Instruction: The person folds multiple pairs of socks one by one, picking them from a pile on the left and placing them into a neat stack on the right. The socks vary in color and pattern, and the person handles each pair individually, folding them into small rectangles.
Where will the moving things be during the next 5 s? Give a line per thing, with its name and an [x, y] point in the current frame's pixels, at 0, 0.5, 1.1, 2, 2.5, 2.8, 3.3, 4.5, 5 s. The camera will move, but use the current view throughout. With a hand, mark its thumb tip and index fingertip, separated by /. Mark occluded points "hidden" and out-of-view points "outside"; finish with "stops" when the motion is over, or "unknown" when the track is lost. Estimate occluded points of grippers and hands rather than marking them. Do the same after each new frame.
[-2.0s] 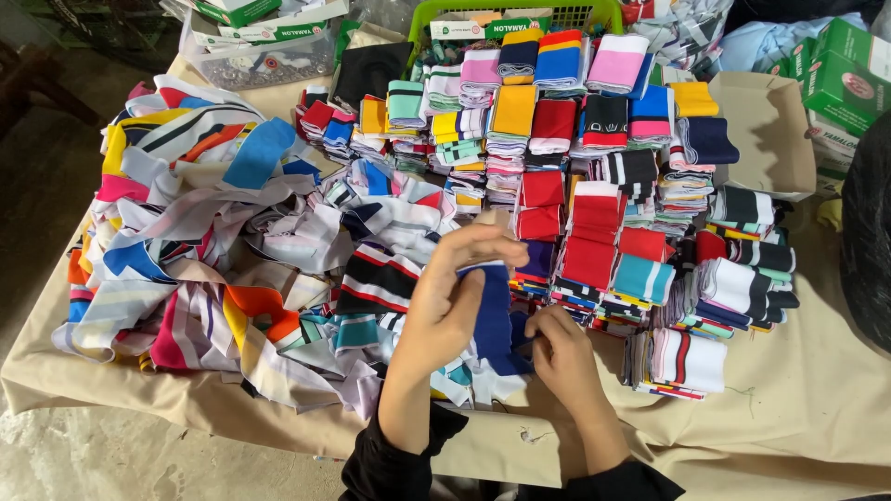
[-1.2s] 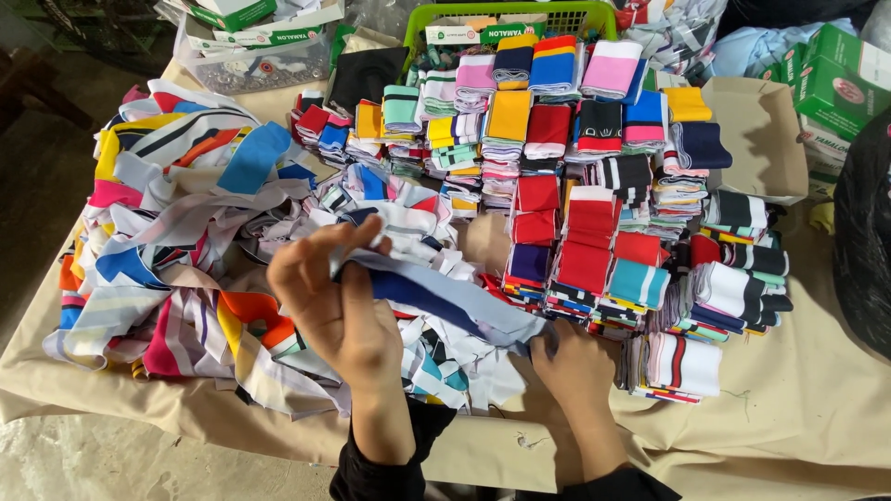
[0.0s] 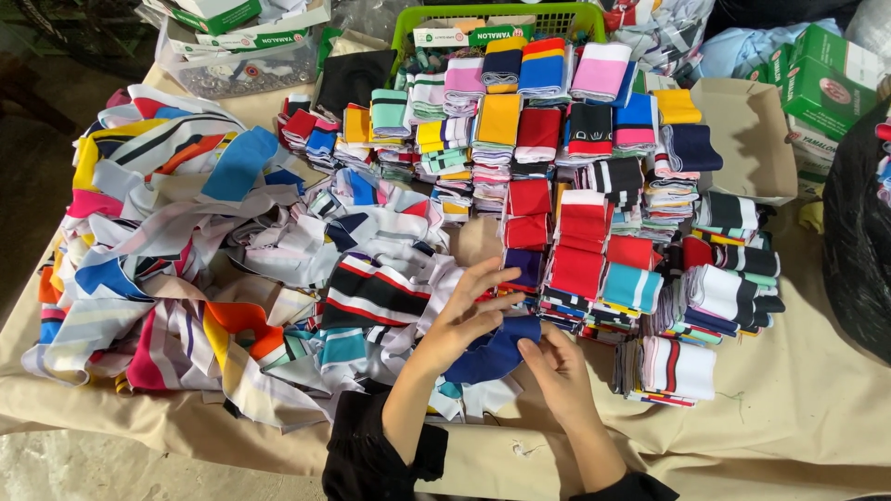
royal blue sock: [496, 351] [511, 343] [511, 337] [514, 352] [504, 347] [510, 341] [508, 342] [507, 339] [500, 334]
left hand: [501, 313]/[502, 262] [517, 332]/[511, 326] [512, 330]/[515, 320] [502, 336]/[516, 328] [495, 326]/[514, 327] [514, 346]/[521, 333] [511, 334]/[520, 336] [500, 326]/[508, 307] [501, 324]/[508, 327]
right hand: [523, 342]/[514, 331] [523, 345]/[519, 351] [525, 342]/[519, 333] [536, 343]/[513, 348] [535, 340]/[503, 339] [539, 339]/[508, 333] [537, 335]/[511, 323] [528, 327]/[516, 327] [525, 325]/[506, 317]

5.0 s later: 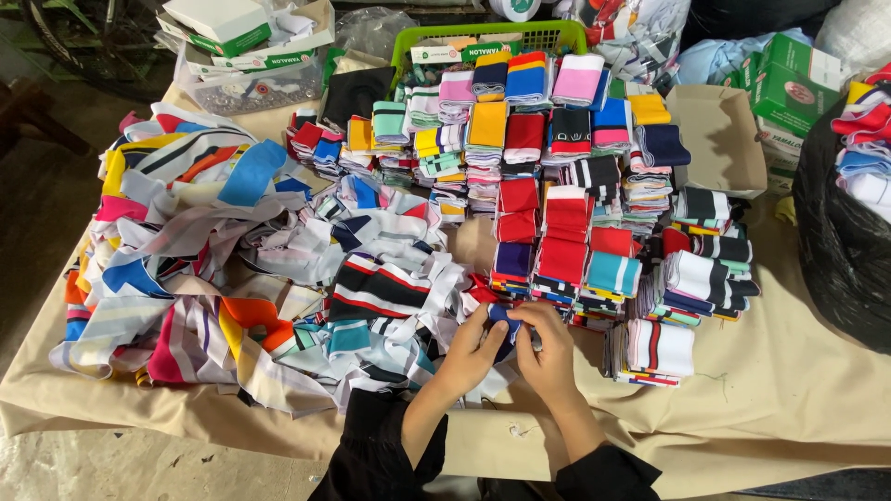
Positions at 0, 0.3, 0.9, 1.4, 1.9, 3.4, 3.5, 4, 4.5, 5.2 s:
royal blue sock: [503, 328] [503, 321] [498, 327] [502, 347] [488, 335] [514, 338] [514, 338] [530, 332] [529, 338] [518, 340]
left hand: [503, 319]/[510, 322] [502, 319]/[508, 311] [493, 324]/[505, 309] [487, 312]/[505, 308] [479, 322]/[490, 315] [498, 293]/[510, 300] [510, 301]/[513, 301] [536, 355]/[526, 348] [517, 331]/[525, 346] [515, 320]/[526, 329]
right hand: [526, 319]/[508, 312] [510, 327]/[507, 304] [516, 329]/[506, 316] [532, 332]/[510, 329] [507, 348]/[505, 308] [538, 320]/[516, 315] [539, 322]/[515, 316] [551, 317]/[537, 313] [551, 311]/[535, 309] [550, 320]/[519, 312]

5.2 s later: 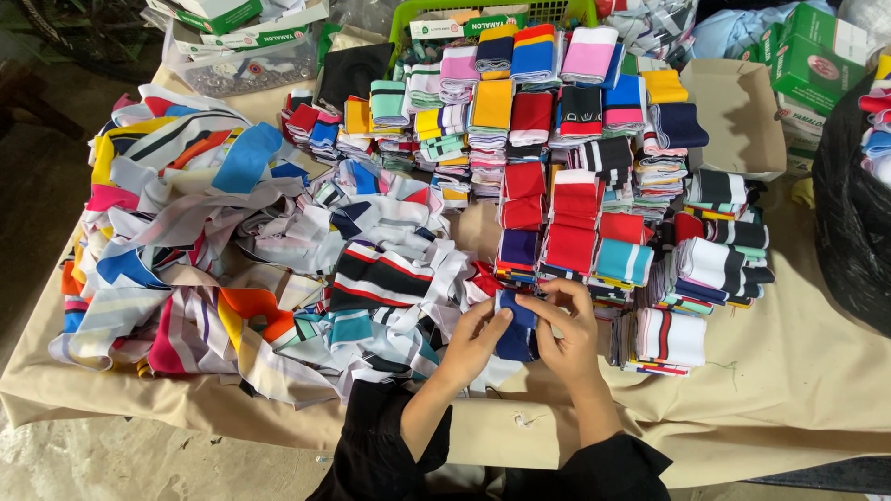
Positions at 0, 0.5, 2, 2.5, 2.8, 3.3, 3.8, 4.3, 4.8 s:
royal blue sock: [517, 326] [510, 313] [505, 313] [515, 303] [518, 307] [518, 313] [514, 310] [511, 310] [527, 308]
left hand: [514, 305]/[525, 314] [500, 306]/[514, 294] [493, 302]/[507, 286] [509, 297]/[511, 295] [508, 298]/[513, 291] [489, 292]/[514, 278] [509, 308]/[510, 277] [502, 306]/[507, 276] [523, 312]/[518, 316]
right hand: [549, 305]/[517, 297] [522, 315]/[517, 276] [512, 309]/[506, 305] [524, 303]/[516, 295] [527, 308]/[523, 284] [548, 306]/[522, 303] [522, 327]/[536, 277] [516, 311]/[513, 292] [544, 305]/[539, 293]

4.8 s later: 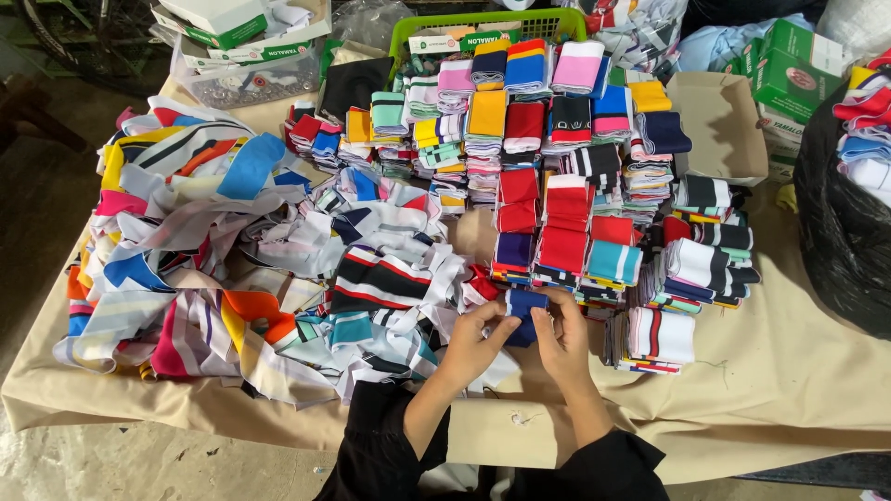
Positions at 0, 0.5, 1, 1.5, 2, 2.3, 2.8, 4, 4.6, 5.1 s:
royal blue sock: [523, 313] [525, 315] [510, 316] [505, 311] [500, 308] [510, 314] [508, 314] [511, 247] stops
left hand: [520, 317]/[515, 322] [513, 315]/[520, 321] [488, 290]/[507, 305] [502, 298]/[511, 291] [485, 297]/[496, 289] [493, 296]/[507, 282] [507, 317]/[494, 280] [505, 232]/[491, 221] [513, 238]/[496, 231] [505, 250]/[496, 233]
right hand: [540, 310]/[535, 298] [543, 304]/[535, 295] [534, 310]/[510, 305] [509, 325]/[509, 289] [508, 321]/[519, 292] [518, 307]/[521, 299] [531, 316]/[518, 296] [527, 320]/[517, 300] [518, 318]/[503, 312] [515, 319]/[502, 314]

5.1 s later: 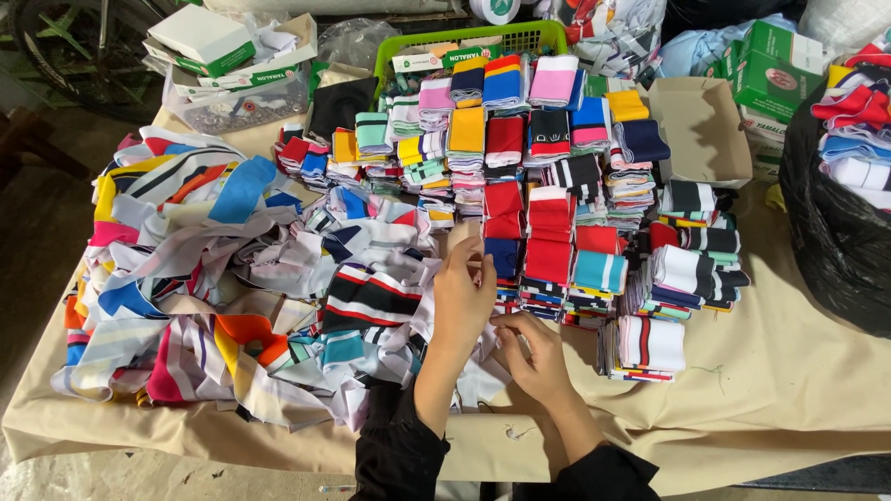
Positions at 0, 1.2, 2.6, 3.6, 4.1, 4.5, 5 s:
navy and grey sock with white cuff: hidden hidden [416, 273] [472, 349] [466, 327] [468, 327] [451, 330]
left hand: [490, 259]/[481, 242] [431, 264]/[434, 262] [452, 288]/[454, 284] [447, 291]/[419, 265] [451, 291]/[432, 254] [457, 313]/[453, 248] [437, 278]/[423, 245]
right hand: [503, 328]/[489, 323] [501, 323]/[486, 321] [489, 345]/[492, 310] [494, 424]/[495, 441] [467, 355]/[469, 325] [465, 352]/[469, 307] [469, 387]/[493, 394]

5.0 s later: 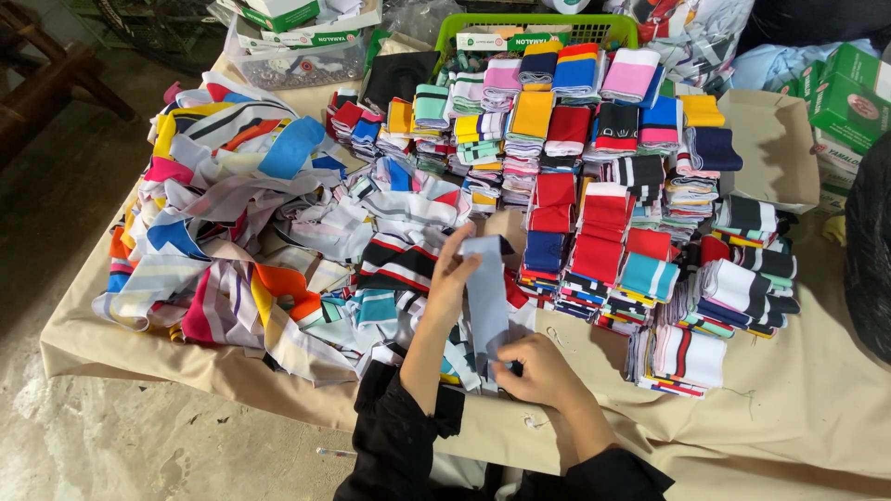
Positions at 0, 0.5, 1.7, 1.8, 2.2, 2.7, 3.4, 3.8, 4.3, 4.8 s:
navy and grey sock with white cuff: [487, 309] [494, 325] [512, 319] [514, 324] [520, 348] stops
left hand: [480, 256]/[470, 221] [503, 280]/[489, 226] [458, 281]/[443, 271] [458, 280]/[449, 271] [515, 298]/[515, 291] [537, 315]/[539, 300] [540, 314]/[532, 304] [539, 315]/[532, 303] [538, 306]/[541, 298] [526, 292]/[529, 285]
right hand: [497, 368]/[521, 377] [510, 314]/[515, 329] [558, 313]/[552, 340] [563, 319]/[551, 322] [552, 325]/[554, 303] [556, 318]/[557, 293] [540, 316]/[542, 290] [538, 315]/[539, 307] [537, 315]/[541, 308] [533, 319]/[523, 337]

